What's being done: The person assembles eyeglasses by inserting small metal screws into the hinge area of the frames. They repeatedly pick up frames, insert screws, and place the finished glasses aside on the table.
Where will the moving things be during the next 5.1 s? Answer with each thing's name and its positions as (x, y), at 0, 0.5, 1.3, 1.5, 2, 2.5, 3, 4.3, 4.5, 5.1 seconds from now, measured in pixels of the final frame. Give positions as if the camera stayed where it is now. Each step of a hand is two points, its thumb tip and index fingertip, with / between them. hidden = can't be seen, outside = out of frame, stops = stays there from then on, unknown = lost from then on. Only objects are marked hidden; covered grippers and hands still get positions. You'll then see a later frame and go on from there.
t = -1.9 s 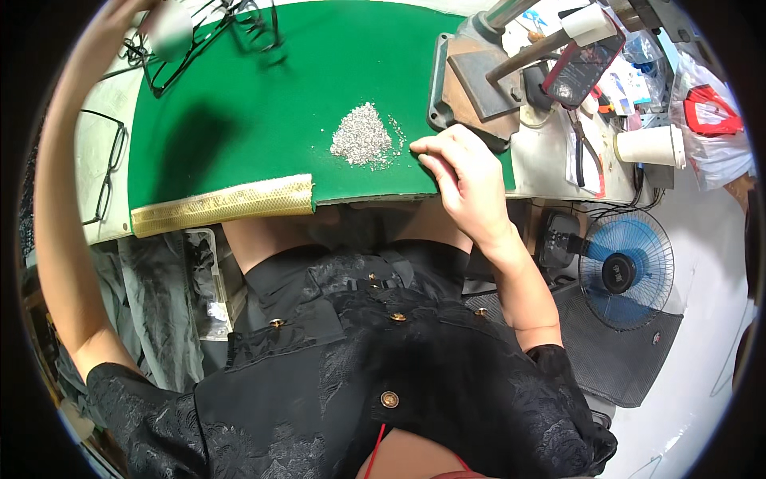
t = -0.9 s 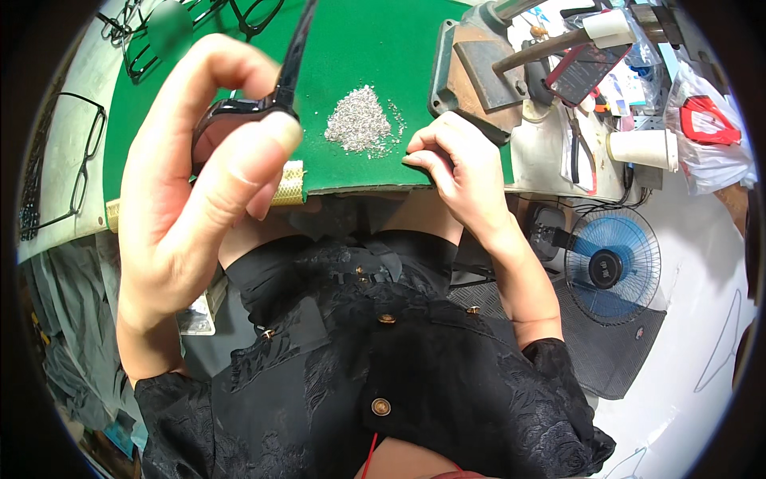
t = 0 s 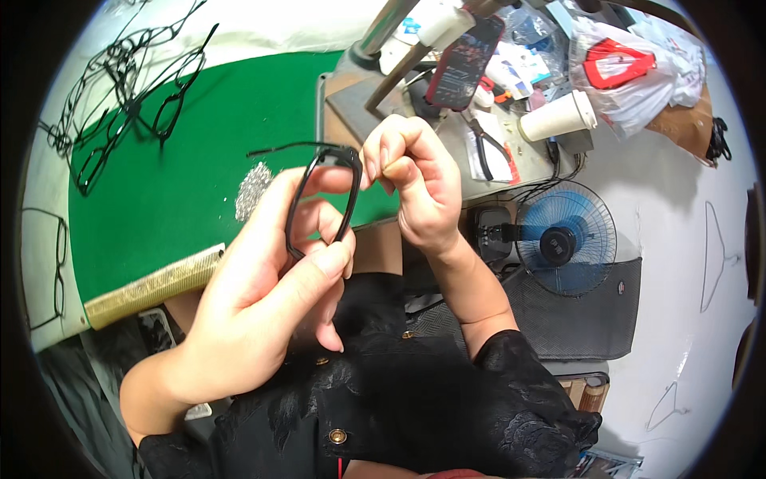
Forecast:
black eyeglass frame: (318, 222) (377, 236) (379, 237) (381, 234) (375, 240) (369, 234) (366, 231) (454, 87) (464, 88) (462, 91)
press lever with red knob: hidden outside outside outside outside outside outside outside outside (647, 47)
left hand: (347, 253)/(341, 178) (388, 276)/(387, 204) (387, 278)/(394, 215) (382, 277)/(388, 212) (384, 286)/(396, 220) (383, 279)/(391, 221) (378, 274)/(387, 214) (474, 42)/(460, 28) (486, 38)/(476, 31) (489, 51)/(471, 39)
right hand: (383, 160)/(381, 170) (415, 172)/(405, 171) (411, 175)/(411, 174) (411, 175)/(414, 170) (412, 177)/(410, 178) (415, 180)/(408, 172) (412, 179)/(404, 168) (500, 107)/(479, 97) (587, 83)/(566, 76) unknown

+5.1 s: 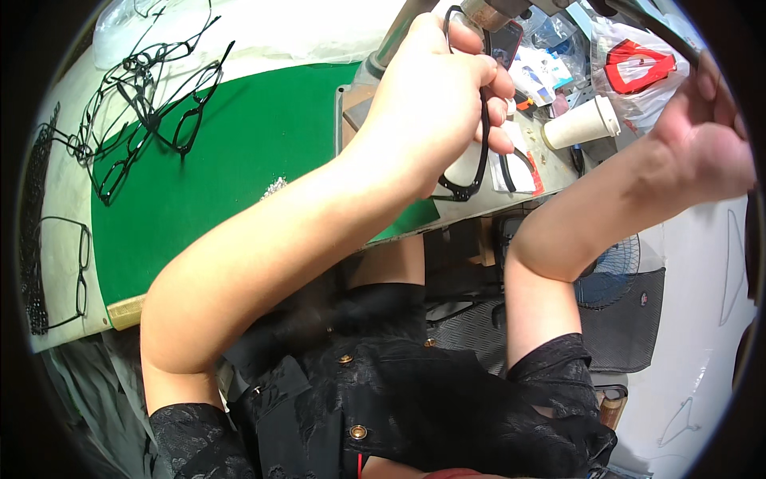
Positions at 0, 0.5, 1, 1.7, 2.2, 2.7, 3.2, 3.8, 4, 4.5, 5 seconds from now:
black eyeglass frame: (476, 108) (470, 101) (388, 109) (202, 235) (115, 303) (131, 270) (364, 242) (386, 245) (386, 242) (384, 240) (383, 250)
press lever with red knob: (675, 47) (673, 83) hidden hidden hidden hidden hidden hidden hidden hidden hidden
left hand: (502, 63)/(484, 51) (496, 59)/(477, 50) (397, 153)/(391, 127) (144, 272)/(166, 212) (65, 272)/(85, 247) (148, 280)/(131, 208) (356, 299)/(378, 239) (377, 300)/(389, 239) (378, 298)/(392, 239) (378, 302)/(396, 249) (377, 309)/(392, 253)

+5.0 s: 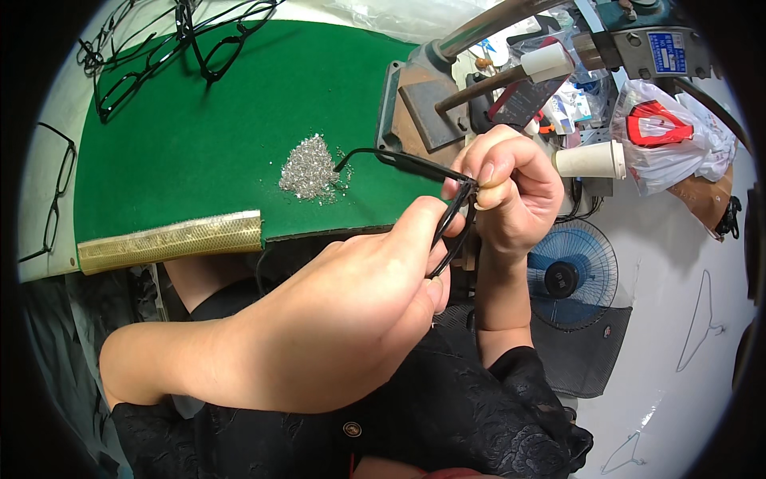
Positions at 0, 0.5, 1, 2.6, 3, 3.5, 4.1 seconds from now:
left hand: (443, 288)/(452, 235) (457, 283)/(466, 234) (452, 276)/(460, 222) (457, 273)/(465, 222) (457, 266)/(464, 219) (462, 259)/(471, 207) (468, 264)/(471, 209)
right hand: (475, 182)/(479, 176) (505, 180)/(486, 171) (492, 162)/(487, 157) (498, 162)/(490, 163) (493, 160)/(486, 152) (529, 263)/(502, 145) (507, 293)/(485, 139)

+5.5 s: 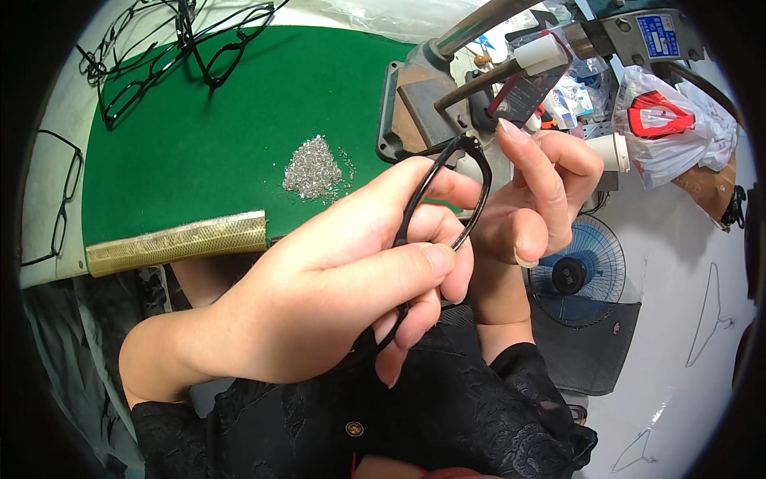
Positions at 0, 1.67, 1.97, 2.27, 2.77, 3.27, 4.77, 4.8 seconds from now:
black eyeglass frame: (433, 218) (548, 118) (550, 125) (542, 112) (523, 89) (503, 160) (524, 97) (525, 100)
press lever with red knob: (704, 84) (704, 84) hidden (701, 127) (706, 108) hidden hidden hidden
left hand: (458, 244)/(464, 201) (573, 84)/(567, 86) (576, 91)/(570, 89) (574, 96)/(559, 89) (555, 63)/(543, 59) (470, 179)/(476, 172) (562, 67)/(549, 59) (564, 69)/(551, 61)

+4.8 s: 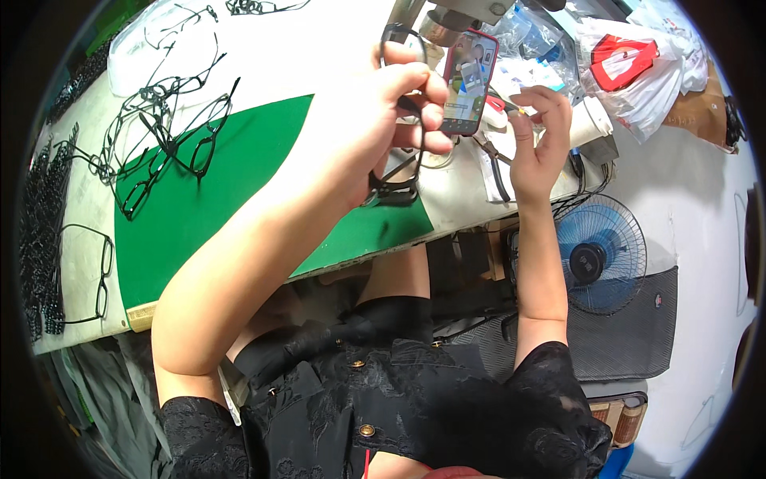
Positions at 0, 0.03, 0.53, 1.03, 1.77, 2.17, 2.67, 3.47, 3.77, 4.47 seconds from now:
black eyeglass frame: (407, 114) (410, 116) (420, 111) (407, 117) (376, 84) (356, 166) (99, 360) (76, 302) (46, 217) (67, 351)
left hand: (426, 67)/(422, 65) (430, 68)/(426, 65) (439, 77)/(432, 69) (435, 83)/(434, 78) (404, 61)/(399, 59) (357, 202)/(360, 185) (92, 351)/(90, 337) (50, 257)/(52, 259) (57, 165)/(55, 172) (62, 336)/(60, 336)

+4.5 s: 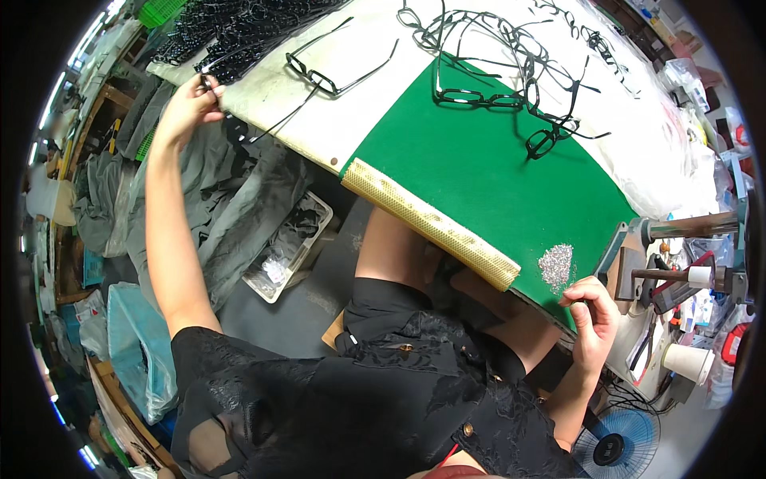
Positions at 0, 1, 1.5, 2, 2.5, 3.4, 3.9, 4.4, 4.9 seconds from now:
black eyeglass frame: (221, 105) (345, 83) (365, 75) (330, 67) (324, 69) (374, 78) (428, 92) stops
black eyeglass frame: (311, 75) (311, 75) (360, 69) (331, 66) (324, 69) (375, 80) (439, 101) stops
black eyeglass frame: hidden hidden hidden hidden hidden (485, 47) outside (562, 181) (531, 206)
left hand: (221, 88)/(218, 85) (321, 90)/(354, 62) (335, 82)/(359, 62) (316, 75)/(327, 42) (295, 66)/(315, 36) (486, 19)/(496, 21) outside (556, 202)/(585, 146) (531, 217)/(562, 182)
right hand: (569, 304)/(567, 295) (569, 322)/(570, 315) (575, 324)/(577, 317) (577, 329)/(579, 323) (617, 321)/(620, 317) (598, 313)/(604, 305) (544, 316)/(564, 289) (544, 320)/(565, 299) (549, 317)/(569, 295)

